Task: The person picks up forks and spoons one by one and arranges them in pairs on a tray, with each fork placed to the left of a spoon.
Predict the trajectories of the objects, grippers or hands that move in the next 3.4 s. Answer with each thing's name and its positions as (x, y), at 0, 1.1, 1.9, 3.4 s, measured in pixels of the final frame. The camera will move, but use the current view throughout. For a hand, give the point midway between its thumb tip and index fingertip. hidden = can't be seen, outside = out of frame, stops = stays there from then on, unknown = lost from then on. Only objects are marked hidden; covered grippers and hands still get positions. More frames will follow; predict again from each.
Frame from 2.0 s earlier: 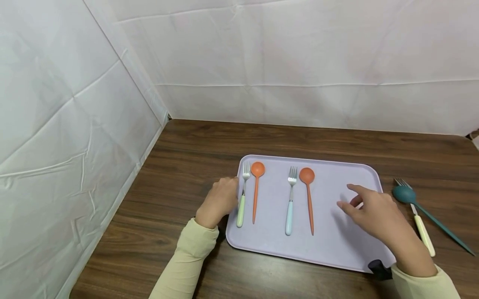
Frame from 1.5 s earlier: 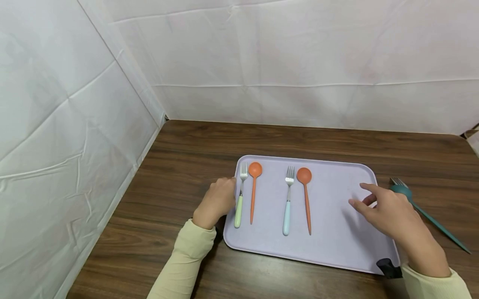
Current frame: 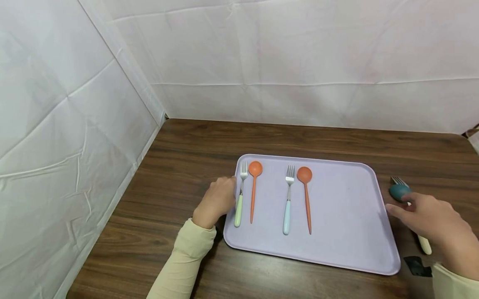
fork with pale yellow handle: (412, 215) hidden (402, 200) (388, 177)
teal plastic spoon: (428, 217) hidden (416, 200) (430, 202)

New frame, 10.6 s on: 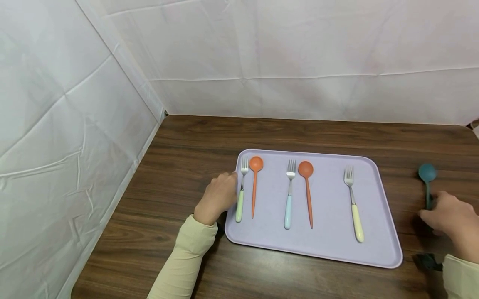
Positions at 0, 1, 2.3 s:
teal plastic spoon: hidden (418, 196) (397, 194)

